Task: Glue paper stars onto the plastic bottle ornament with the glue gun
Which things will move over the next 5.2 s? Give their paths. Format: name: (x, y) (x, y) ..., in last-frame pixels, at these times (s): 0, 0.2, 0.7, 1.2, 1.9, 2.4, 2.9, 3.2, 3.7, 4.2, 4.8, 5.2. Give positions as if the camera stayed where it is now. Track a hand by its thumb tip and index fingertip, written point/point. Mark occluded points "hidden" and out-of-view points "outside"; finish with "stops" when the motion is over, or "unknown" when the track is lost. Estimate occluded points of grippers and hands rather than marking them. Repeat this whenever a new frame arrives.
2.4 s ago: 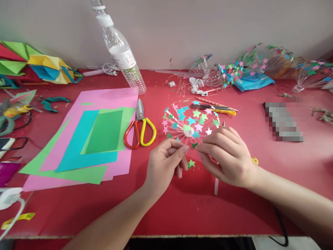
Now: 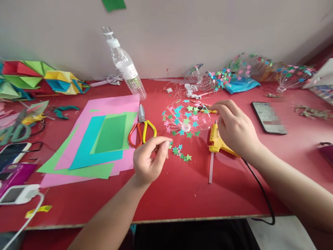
yellow hot glue gun: (216, 142) (216, 142) (216, 142) (216, 142) (216, 142) (217, 142) (218, 137) (223, 139) (202, 167) (204, 161) (213, 163) (207, 164)
blue paper star: (180, 147) (180, 147) (180, 147) (184, 149) (191, 151) (189, 148) (191, 150) (196, 155) hidden hidden (180, 143) (176, 139)
left hand: (165, 143)/(171, 143) (171, 147)/(172, 155) (180, 148)/(179, 150) (186, 151)/(186, 154) (188, 151)/(187, 153) (186, 150)/(185, 151) (188, 154)/(187, 156) (194, 155)/(190, 156) (202, 163)/(194, 165) (201, 163)/(196, 166) (181, 147)/(182, 151) (176, 143)/(176, 150)
right hand: (222, 118)/(209, 111) (231, 120)/(220, 118) (225, 132)/(221, 131) (222, 137)/(222, 135) (213, 141)/(204, 127) (223, 138)/(222, 133) (225, 139)/(223, 137) (223, 143)/(223, 139) (205, 165)/(201, 161) (204, 165)/(201, 161) (206, 167)/(207, 165) (203, 167)/(207, 169)

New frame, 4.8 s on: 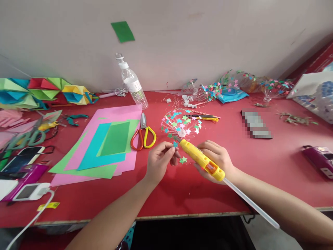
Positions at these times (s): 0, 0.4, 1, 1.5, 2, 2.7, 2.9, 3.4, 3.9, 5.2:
yellow hot glue gun: (202, 160) (198, 162) (198, 162) (198, 162) (197, 163) (205, 156) (213, 135) (208, 145) (206, 141) (206, 141)
blue paper star: (175, 144) (172, 141) (171, 142) (171, 142) (171, 141) (171, 145) (176, 147) (192, 150) (195, 155) (192, 145)
left hand: (175, 148)/(176, 152) (172, 145)/(172, 151) (171, 145)/(171, 151) (170, 145)/(172, 151) (171, 144)/(172, 151) (170, 148)/(171, 153) (175, 150)/(175, 155) (192, 153)/(192, 159) (192, 156)/(191, 161) (187, 149)/(189, 141)
right hand: (196, 164)/(197, 162) (194, 165)/(198, 167) (194, 165)/(201, 168) (194, 166)/(202, 168) (193, 166)/(202, 169) (201, 159)/(201, 158) (212, 141)/(216, 141) (215, 151)/(214, 146) (200, 154)/(197, 154) (197, 147)/(196, 148)

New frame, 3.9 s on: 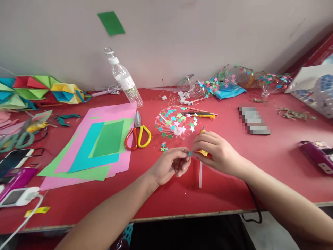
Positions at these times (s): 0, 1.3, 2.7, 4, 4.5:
blue paper star: (190, 153) (187, 144) (184, 142) (177, 139) (174, 143)
left hand: (187, 155)/(185, 161) (181, 147)/(184, 139) (183, 145)/(186, 142) (176, 140)/(178, 134) (171, 138)/(175, 134)
right hand: (195, 153)/(192, 153) (192, 146)/(191, 147) (190, 143)/(190, 144) (194, 140)/(191, 140) (195, 140)/(192, 140)

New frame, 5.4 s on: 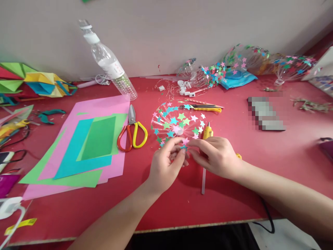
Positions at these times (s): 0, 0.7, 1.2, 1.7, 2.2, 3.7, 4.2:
blue paper star: (184, 147) (183, 145) (183, 143) (182, 143) (179, 140) (180, 142) (185, 145)
left hand: (184, 150)/(184, 140) (183, 147)/(179, 132) (183, 146)/(181, 145) (185, 143)/(181, 144) (181, 140)/(179, 142) (182, 140)/(180, 147) (185, 146)/(185, 148)
right hand: (192, 151)/(191, 149) (190, 150)/(191, 146) (191, 148)/(190, 146) (190, 149)/(189, 146) (192, 148)/(190, 147) (193, 147)/(190, 144) (195, 145)/(188, 139)

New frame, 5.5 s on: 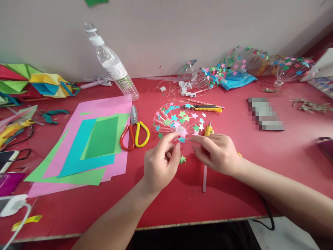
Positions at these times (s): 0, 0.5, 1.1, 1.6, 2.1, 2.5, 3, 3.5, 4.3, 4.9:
yellow hot glue gun: (209, 133) (209, 133) (209, 133) (209, 133) (209, 133) (209, 133) (209, 133) (209, 133) (209, 133) (207, 144)
blue paper star: (182, 140) (177, 141) (175, 139) (177, 143) (178, 147) (178, 147) (178, 147) hidden hidden hidden
left hand: (178, 146)/(181, 135) (177, 146)/(180, 135) (173, 146)/(177, 132) (158, 132)/(157, 131) (153, 130)/(152, 138) (138, 127)/(138, 137) (144, 124)/(141, 120) (142, 125)/(143, 129) (162, 153)/(163, 153) (162, 149)/(160, 149)
right hand: (197, 146)/(191, 141) (190, 149)/(184, 142) (179, 141)/(177, 134) (182, 139)/(182, 138) (185, 139)/(184, 135) (204, 127)/(198, 122) (201, 142)/(194, 139) (196, 158)/(203, 161) (226, 152)/(222, 145) (218, 151)/(216, 145)

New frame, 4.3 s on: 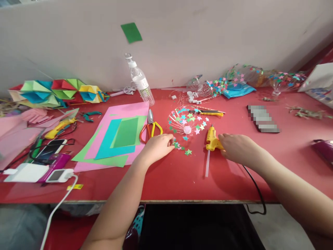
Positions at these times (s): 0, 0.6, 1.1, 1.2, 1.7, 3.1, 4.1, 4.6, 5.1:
yellow hot glue gun: (212, 141) (212, 141) (218, 133) (226, 123) (213, 155) (205, 155) stops
light green paper star: hidden hidden (173, 144) (177, 149) (183, 147) (181, 137) stops
left hand: (172, 146)/(173, 146) (172, 144)/(170, 144) (175, 148)/(173, 145) (178, 152)/(176, 148) (184, 147)/(182, 150) (178, 141)/(179, 144) stops
right hand: (225, 148)/(222, 143) (219, 147)/(217, 142) (223, 136)/(223, 136) (224, 131)/(225, 131) (208, 159)/(207, 158) (204, 158)/(212, 162) (204, 160)/(213, 163) stops

